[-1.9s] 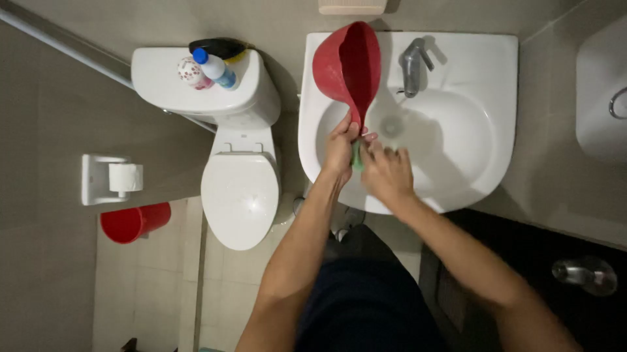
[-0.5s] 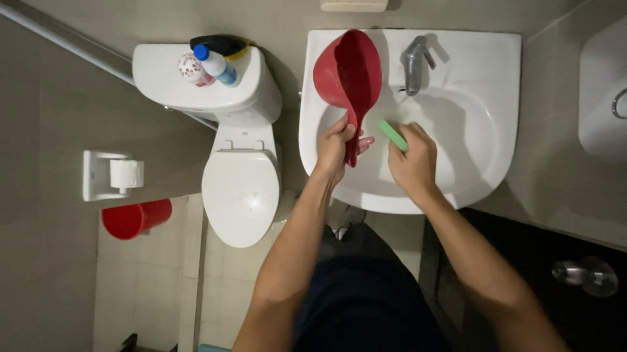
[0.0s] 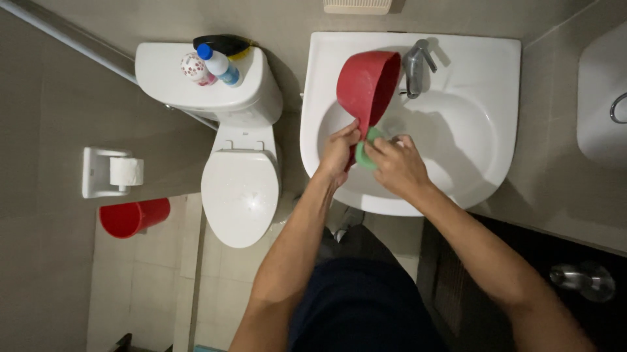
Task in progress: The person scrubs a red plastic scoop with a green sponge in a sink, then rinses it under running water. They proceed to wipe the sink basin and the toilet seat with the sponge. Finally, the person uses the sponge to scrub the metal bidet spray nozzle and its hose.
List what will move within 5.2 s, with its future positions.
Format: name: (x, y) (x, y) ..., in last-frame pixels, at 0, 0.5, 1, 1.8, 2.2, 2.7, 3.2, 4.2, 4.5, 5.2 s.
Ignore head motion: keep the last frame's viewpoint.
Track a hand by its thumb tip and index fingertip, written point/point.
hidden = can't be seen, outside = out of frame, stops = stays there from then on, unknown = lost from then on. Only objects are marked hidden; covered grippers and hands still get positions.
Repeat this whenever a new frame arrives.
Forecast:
red plastic scoop: (368, 88) (361, 79) (367, 76) (356, 71) (357, 70) (357, 63) (363, 73) (363, 76) (374, 80) (345, 89)
green sponge: (367, 149) (369, 150) (361, 150) (352, 160) (350, 160) (357, 152) (351, 171) (390, 142) (392, 133) (385, 144)
left hand: (356, 131)/(362, 119) (355, 126)/(360, 115) (354, 127)/(363, 112) (349, 130)/(352, 115) (347, 132)/(351, 117) (346, 130)/(348, 111) (347, 130)/(352, 113) (348, 135)/(353, 118) (347, 136)/(361, 123) (370, 156)/(358, 131)
right hand: (379, 164)/(365, 145) (380, 160)/(375, 139) (374, 165)/(362, 144) (354, 168)/(354, 144) (363, 169)/(356, 150) (355, 159)/(351, 161) (358, 182)/(354, 172) (394, 145)/(389, 133) (393, 144)/(391, 127) (386, 139)/(382, 135)

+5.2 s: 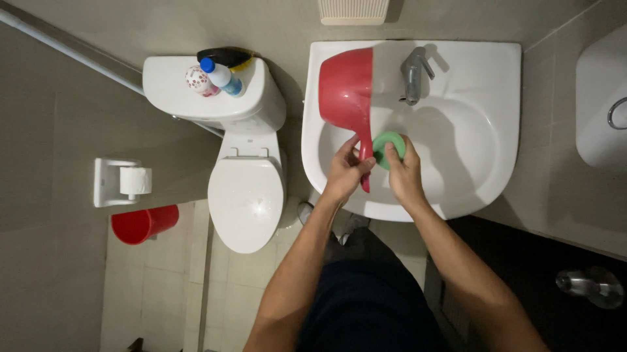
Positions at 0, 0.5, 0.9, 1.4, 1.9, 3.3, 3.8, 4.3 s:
red plastic scoop: (348, 93) (361, 119) (361, 129) (365, 136) (359, 134) (356, 142) (367, 154) (362, 143)
green sponge: (388, 149) (403, 128) (408, 109) (406, 125) hidden (406, 128) hidden hidden
left hand: (373, 160)/(361, 135) (352, 173)/(349, 153) (349, 171)/(343, 170) (347, 174)/(338, 172) (343, 172)/(335, 169) (336, 179)/(332, 172) (349, 175)/(334, 155) (347, 145)/(349, 142)
right hand: (389, 143)/(385, 139) (398, 132)/(406, 112) (401, 111)/(399, 100) (407, 110)/(404, 125) (396, 152)/(396, 135) (400, 126)/(400, 116) (396, 139)/(395, 133) (358, 171)/(358, 144)

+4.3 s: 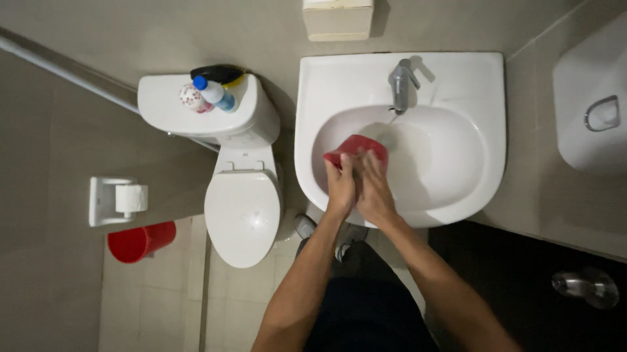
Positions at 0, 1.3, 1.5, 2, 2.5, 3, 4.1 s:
red plastic scoop: (359, 153) (357, 168) (355, 167) (357, 174) (356, 175) (351, 162) (355, 186)
green sponge: hidden (353, 184) (369, 160) (360, 157) (361, 157) (350, 169) hidden
left hand: (344, 155)/(346, 152) (330, 155)/(336, 167) (336, 155)/(339, 168) (336, 157)/(339, 166) (335, 156)/(336, 168) (327, 153)/(343, 163) (344, 148)/(343, 159)
right hand: (356, 180)/(355, 154) (360, 188)/(350, 170) (376, 163)/(373, 147) (360, 158)/(357, 151) (361, 157)/(360, 150) (359, 184)/(351, 174) (362, 169)/(351, 160)

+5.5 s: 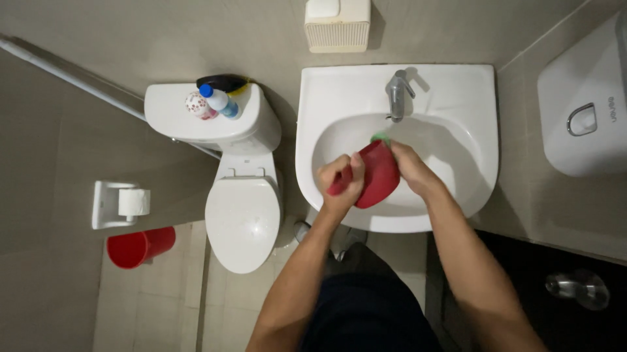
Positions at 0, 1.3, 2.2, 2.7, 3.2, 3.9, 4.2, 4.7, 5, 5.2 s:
red plastic scoop: (374, 176) (389, 176) (382, 193) (376, 185) (388, 170) (376, 171) (360, 169) (357, 155) (367, 171) (373, 169)
green sponge: (380, 140) (410, 150) (392, 153) (382, 154) (405, 135) (378, 131) (370, 154) (356, 166) (374, 133) (376, 128)
left hand: (358, 152)/(349, 175) (375, 149)/(370, 140) (377, 147)/(373, 165) (363, 157)/(361, 169) (377, 178)/(377, 182) (361, 174)/(367, 177) (355, 169)/(358, 172) (350, 161)/(358, 165) (353, 170)/(359, 170) (351, 175)/(357, 175)
right hand: (389, 141)/(373, 144) (391, 146)/(405, 160) (384, 149)/(394, 167) (386, 145)/(396, 164) (416, 128)/(400, 128) (390, 137)/(375, 145) (373, 165)/(375, 141) (364, 177)/(361, 149) (382, 140)/(369, 152) (381, 137)/(366, 133)

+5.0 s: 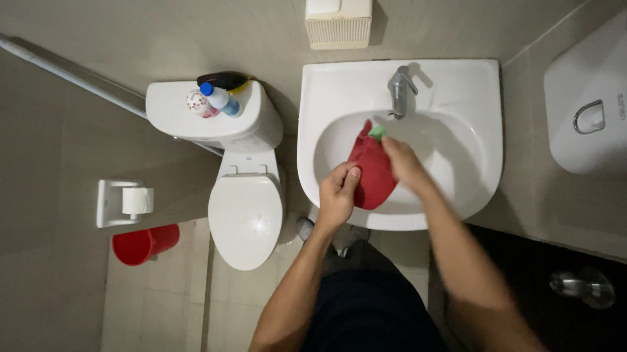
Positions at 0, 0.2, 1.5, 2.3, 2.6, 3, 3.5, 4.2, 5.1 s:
red plastic scoop: (370, 171) (376, 169) (363, 174) (371, 159) (368, 155) (368, 148) (365, 151) (360, 167) (372, 169)
green sponge: (377, 132) (380, 127) (357, 147) (360, 177) (358, 160) (354, 163) (354, 155) (361, 145) (375, 135)
left hand: (356, 169)/(362, 170) (353, 174)/(360, 175) (339, 143)/(361, 132) (329, 140)/(355, 131) (329, 139)/(357, 124) (320, 135)/(354, 116) (328, 142)/(354, 122) (333, 147)/(345, 129) (354, 154)/(351, 145)
right hand: (385, 139)/(372, 152) (384, 137)/(370, 132) (366, 154)/(364, 145) (369, 185)/(361, 182) (367, 170)/(361, 166) (364, 167)/(357, 163) (363, 160)/(356, 155) (371, 151)/(365, 149) (384, 138)/(382, 137)

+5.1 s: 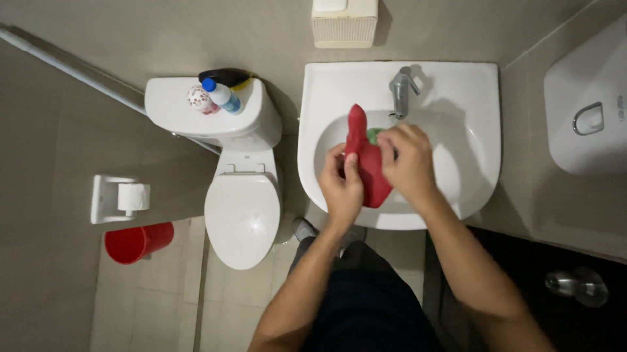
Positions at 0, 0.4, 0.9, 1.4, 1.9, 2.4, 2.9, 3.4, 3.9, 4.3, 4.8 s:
red plastic scoop: (371, 170) (372, 173) (372, 179) (362, 179) (377, 177) (367, 166) (378, 166) (370, 153) (369, 141) (357, 137) (345, 144)
green sponge: (374, 136) (382, 140) (383, 140) (368, 155) (397, 141) (390, 140) (397, 135) (406, 143) (416, 152) (391, 133) (371, 137)
left hand: (353, 155)/(350, 146) (352, 155)/(349, 155) (356, 154)/(354, 157) (352, 154)/(350, 160) (341, 161)/(341, 168) (339, 157)/(340, 168) (359, 156)/(350, 174) (382, 174)/(361, 182) (358, 187)/(371, 165) (345, 159)/(346, 149) (324, 137)/(326, 124)
right hand: (383, 140)/(381, 139) (391, 142)/(391, 139) (390, 142)/(392, 141) (376, 164)/(377, 164) (405, 138)/(400, 131) (405, 148)/(390, 141) (413, 142)/(385, 138) (416, 160)/(386, 160) (397, 155)/(402, 142) (392, 148)/(379, 140) (377, 155)/(372, 128)

